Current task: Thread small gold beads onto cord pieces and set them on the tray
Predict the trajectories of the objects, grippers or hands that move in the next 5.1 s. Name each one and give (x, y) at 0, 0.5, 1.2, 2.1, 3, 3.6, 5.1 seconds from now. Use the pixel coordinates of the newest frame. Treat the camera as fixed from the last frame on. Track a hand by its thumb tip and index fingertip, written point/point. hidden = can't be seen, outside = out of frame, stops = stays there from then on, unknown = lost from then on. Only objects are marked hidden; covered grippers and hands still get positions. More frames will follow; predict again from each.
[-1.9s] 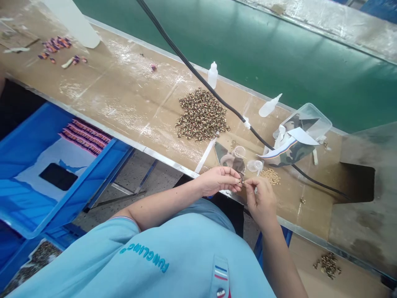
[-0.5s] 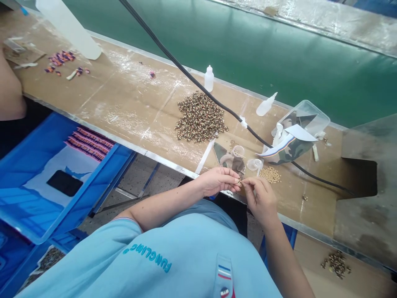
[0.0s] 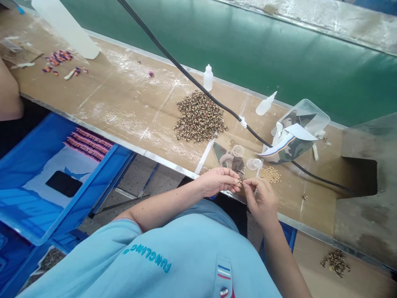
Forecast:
gold bead piece: (240, 181) (240, 182) (240, 183) (294, 192) (306, 195) stops
left hand: (243, 183)/(237, 179) (244, 181)/(238, 178) (241, 184)/(238, 183) (244, 187)/(241, 181) (245, 187)/(241, 184) (252, 186)/(245, 186) (246, 183)/(247, 185)
right hand: (246, 184)/(244, 186) (246, 185)/(245, 186) (242, 187)/(241, 185) (297, 190)/(295, 195) (275, 183)/(273, 185) (263, 186)/(262, 186) (249, 184)/(247, 185)

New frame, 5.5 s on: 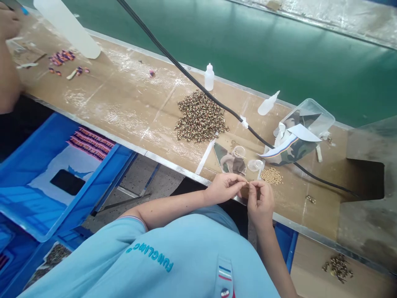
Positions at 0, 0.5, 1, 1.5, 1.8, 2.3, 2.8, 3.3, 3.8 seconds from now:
gold bead piece: hidden hidden hidden hidden hidden (226, 162) (239, 173) stops
left hand: (248, 184)/(249, 186) (244, 186)/(248, 188) (237, 176)/(239, 175) (195, 142)/(199, 143) (197, 142)/(197, 146) (227, 165)/(227, 164) (237, 176)/(237, 174) stops
right hand: (252, 186)/(250, 188) (250, 188)/(248, 188) (253, 188)/(253, 186) (264, 181)/(263, 185) (266, 181)/(264, 184) (269, 177)/(268, 179) (264, 166)/(265, 169) stops

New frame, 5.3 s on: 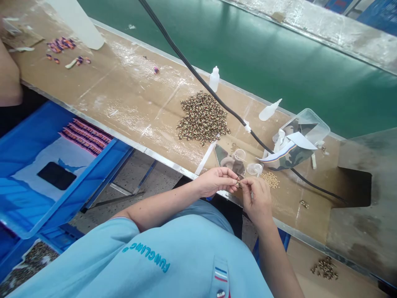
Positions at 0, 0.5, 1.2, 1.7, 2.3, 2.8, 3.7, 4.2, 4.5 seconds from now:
gold bead piece: (238, 182) (238, 183) (238, 184) (240, 186) (242, 188) (298, 202) hidden hidden hidden
gold bead piece: hidden hidden hidden hidden hidden hidden hidden (200, 141) (207, 148)
left hand: (240, 182)/(236, 180) (240, 184)/(235, 181) (242, 184)/(236, 182) (237, 187)/(237, 187) (236, 190)/(242, 189) (200, 144)/(204, 145) (197, 143)/(198, 145) (196, 142)/(199, 140) (207, 149)/(205, 147)
right hand: (243, 183)/(241, 186) (242, 185)/(240, 187) (243, 186)/(240, 188) (241, 188)/(241, 188) (243, 191)/(243, 191) (298, 203)/(300, 208) (271, 189)/(268, 190) (274, 193)/(271, 193) (269, 190)/(266, 191)

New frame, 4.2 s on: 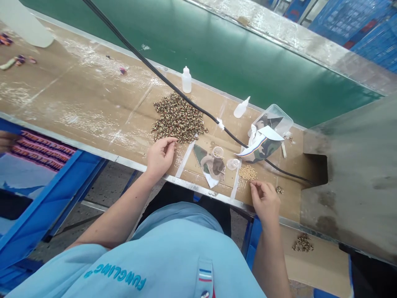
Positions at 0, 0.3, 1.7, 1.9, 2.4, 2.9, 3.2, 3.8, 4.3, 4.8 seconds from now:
gold bead piece: (177, 142) (184, 149) (220, 179) (220, 179) (220, 179) (220, 177) (222, 178) (217, 175) stops
thin pick tool: hidden hidden hidden hidden hidden hidden hidden (232, 172) (237, 165) (236, 163)
left hand: (172, 144)/(176, 141) (184, 150)/(181, 148) (223, 179)/(221, 180) (222, 179)/(221, 180) (223, 178)/(221, 180) (223, 178)/(221, 179) (223, 179)/(223, 179) (217, 175)/(217, 172) (218, 176)/(218, 175) (216, 173)/(218, 176)
right hand: (252, 184)/(250, 185) (248, 183)/(246, 184) (224, 181)/(222, 181) (224, 181)/(222, 180) (225, 180)/(222, 181) (224, 179)/(222, 181) (226, 178)/(224, 181) (235, 173)/(233, 175) (241, 164)/(241, 167) (238, 163)/(239, 167)

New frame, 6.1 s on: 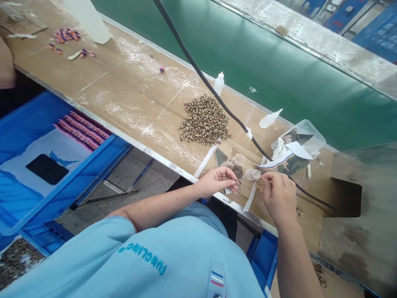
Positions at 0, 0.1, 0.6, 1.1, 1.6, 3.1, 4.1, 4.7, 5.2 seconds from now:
gold bead piece: (239, 182) (239, 182) (239, 180) (241, 182) (240, 183) (239, 185) (240, 191) (294, 208) hidden
thin pick tool: (258, 177) (260, 177) (257, 180) (245, 184) (243, 184) hidden hidden hidden hidden
left hand: (240, 182)/(235, 181) (239, 182)/(234, 180) (240, 182)/(235, 178) (243, 184)/(237, 182) (241, 185)/(236, 182) (242, 188)/(235, 185) (242, 192)/(238, 190) stops
right hand: (263, 178)/(262, 179) (265, 178)/(264, 180) (264, 183)/(262, 184) (251, 187)/(248, 189) (244, 187)/(242, 188) (240, 195)/(239, 187) (242, 195)/(241, 193) (295, 211)/(294, 214) (275, 199)/(271, 199)

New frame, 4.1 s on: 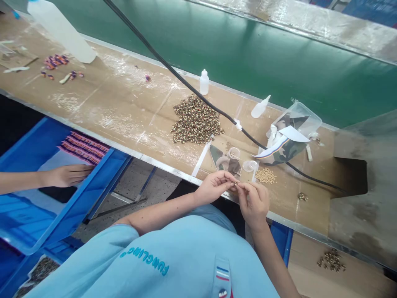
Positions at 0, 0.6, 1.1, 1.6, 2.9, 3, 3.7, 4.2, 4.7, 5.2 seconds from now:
gold bead piece: (236, 184) (296, 194) hidden hidden hidden hidden hidden hidden hidden hidden
left hand: (238, 184)/(234, 183) (240, 186)/(236, 182) (240, 185)/(236, 183) (240, 185)/(236, 183) (245, 184)/(244, 186) (243, 186)/(243, 186) (245, 185)/(244, 187) stops
right hand: (239, 187)/(237, 185) (297, 196)/(297, 199) (274, 186)/(272, 188) (273, 183)/(271, 185) (247, 187)/(244, 187) (246, 187)/(243, 187) (245, 190)/(244, 186) stops

